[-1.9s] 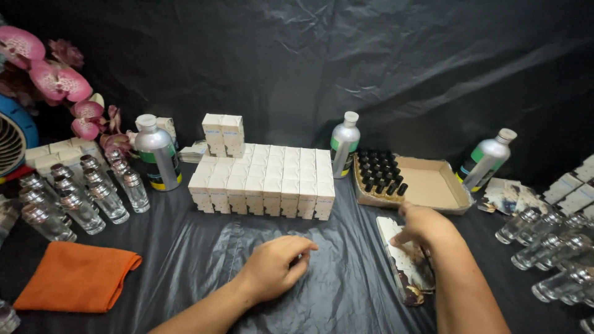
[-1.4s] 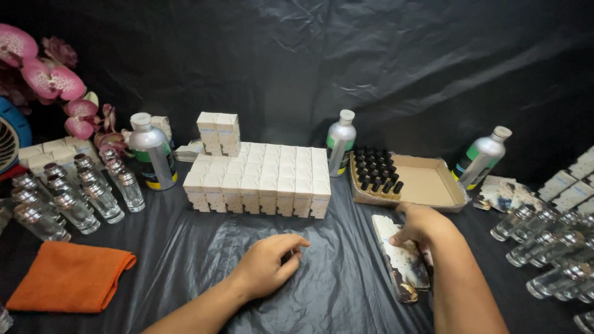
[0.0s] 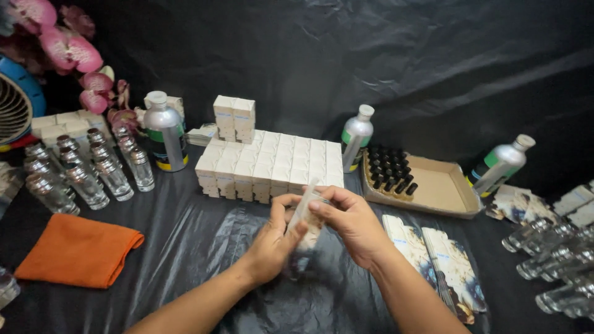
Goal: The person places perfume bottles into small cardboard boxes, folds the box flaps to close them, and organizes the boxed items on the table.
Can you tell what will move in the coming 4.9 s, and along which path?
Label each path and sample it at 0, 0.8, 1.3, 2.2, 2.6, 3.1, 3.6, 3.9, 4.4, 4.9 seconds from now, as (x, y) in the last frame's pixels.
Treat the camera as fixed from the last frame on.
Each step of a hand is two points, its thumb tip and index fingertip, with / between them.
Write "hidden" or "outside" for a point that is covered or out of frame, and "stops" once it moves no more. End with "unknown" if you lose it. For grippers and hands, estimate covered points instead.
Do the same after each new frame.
small printed cardboard perfume box: (304, 227) (314, 196) (317, 198) (318, 196) (321, 201) (323, 198) (298, 199) (297, 204) (294, 203) (289, 208)
left hand: (305, 222)/(301, 201) (304, 220)/(309, 211) (308, 223)/(310, 217) (310, 221)/(314, 216) (313, 229)/(316, 224) (306, 221)/(301, 213) (302, 213)/(294, 202) (296, 211)/(297, 204) (295, 212)/(297, 208) (286, 207)/(284, 209)
right hand: (311, 204)/(314, 207) (308, 206)/(322, 178) (315, 203)/(313, 195) (310, 213)/(306, 211) (322, 205)/(318, 198) (340, 190)/(350, 182) (299, 228)/(299, 217) (298, 232)/(292, 221) (300, 230)/(295, 222) (293, 235)/(292, 229)

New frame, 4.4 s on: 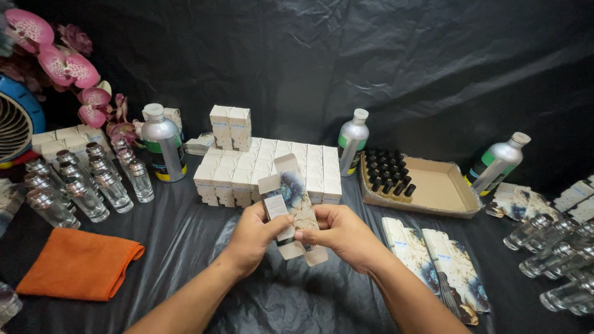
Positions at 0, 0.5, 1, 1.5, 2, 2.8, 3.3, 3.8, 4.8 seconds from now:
small printed cardboard perfume box: (291, 209) (286, 213) (282, 219) (294, 207) (300, 226) (311, 247) (317, 253) (315, 254) (312, 256)
left hand: (291, 218)/(294, 213) (283, 213)/(281, 215) (269, 199)/(270, 199) (275, 208)/(274, 204) (296, 222)/(284, 192) (309, 242)/(316, 216) (316, 249)/(321, 221) stops
right hand: (296, 236)/(292, 227) (290, 241)/(289, 235) (287, 247)/(284, 241) (296, 230)/(291, 216) (302, 214)/(320, 182) (327, 190)/(314, 190) (318, 203)/(315, 198) (319, 202)/(315, 197) (315, 207)/(315, 201)

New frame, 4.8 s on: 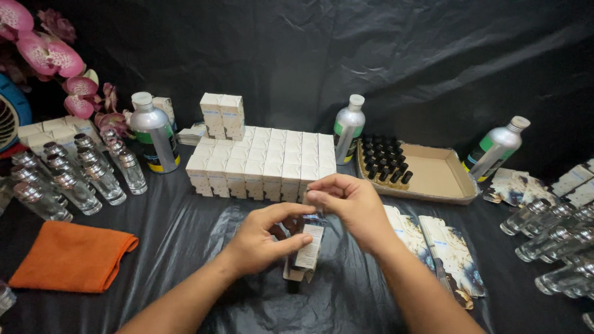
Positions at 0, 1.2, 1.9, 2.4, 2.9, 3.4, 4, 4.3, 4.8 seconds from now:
small printed cardboard perfume box: (306, 246) (306, 243) (300, 239) (298, 235) (290, 210) (297, 200) (301, 217) (308, 233) (311, 237)
left hand: (308, 240)/(314, 214) (306, 235)/(310, 207) (301, 229)/(304, 200) (298, 222)/(300, 195) (281, 200)/(280, 179) (292, 222)/(278, 181) (305, 232)/(301, 183) (309, 245)/(311, 206) (311, 247)/(314, 210)
right hand: (309, 197)/(309, 191) (306, 194)/(308, 184) (317, 193)/(306, 179) (312, 198)/(306, 193) (289, 247)/(297, 183) (315, 191)/(338, 149) (306, 206)/(307, 181) (318, 182)/(305, 184) (316, 189)/(309, 181)

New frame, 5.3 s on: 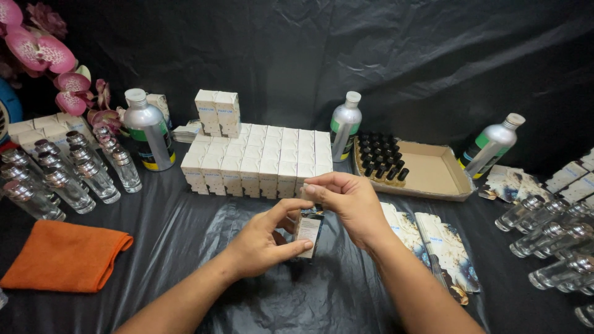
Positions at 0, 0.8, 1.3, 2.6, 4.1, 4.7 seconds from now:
small printed cardboard perfume box: (307, 235) (305, 233) (307, 236) (305, 234) (301, 218) (298, 218)
small black-capped perfume bottle: (401, 177) (401, 177) (401, 177) (401, 177) (413, 171) (404, 150)
left hand: (307, 246)/(312, 208) (305, 244)/(309, 205) (307, 247)/(310, 208) (305, 244)/(309, 205) (303, 233)/(291, 181) (300, 226)/(293, 193)
right hand: (307, 190)/(306, 183) (317, 187)/(305, 179) (306, 193)/(306, 187) (314, 186)/(306, 178) (408, 168)/(413, 155) (408, 142)/(416, 138)

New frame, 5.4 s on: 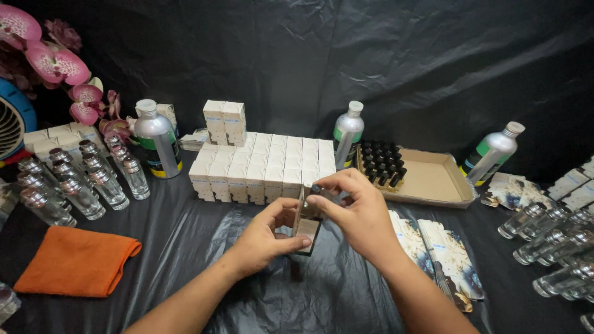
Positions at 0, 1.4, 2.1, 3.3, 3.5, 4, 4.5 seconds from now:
small printed cardboard perfume box: (306, 231) (303, 224) (290, 205) (265, 139) (257, 124) (252, 126) (252, 127)
left hand: (310, 244)/(305, 208) (304, 233)/(292, 189) (294, 212)/(284, 174) (265, 140)/(261, 123) (260, 122)/(256, 111) stops
right hand: (310, 199)/(316, 185) (311, 196)/(303, 190) (290, 238)/(301, 175) (299, 230)/(297, 234) (319, 235)/(328, 241) stops

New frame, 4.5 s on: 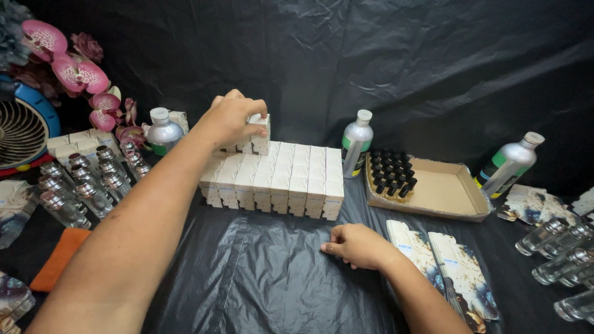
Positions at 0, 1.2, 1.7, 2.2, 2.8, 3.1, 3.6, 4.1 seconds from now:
small printed cardboard perfume box: (415, 253) (415, 253) (415, 253) (415, 253) (421, 267) (421, 246) (301, 216) (297, 237)
left hand: (265, 130)/(265, 121) (211, 102)/(212, 94) (215, 113)/(218, 102) (209, 126)/(200, 107) (318, 245)/(324, 233) (317, 249)/(322, 240) (292, 220)/(291, 206) (308, 236)/(318, 225)
right hand: (325, 248)/(333, 252) (323, 249)/(335, 253) (319, 249)/(337, 251) (362, 238)/(374, 240) (400, 249)/(414, 222) (411, 224)/(409, 204) (329, 203)/(335, 203) (312, 208)/(314, 202)

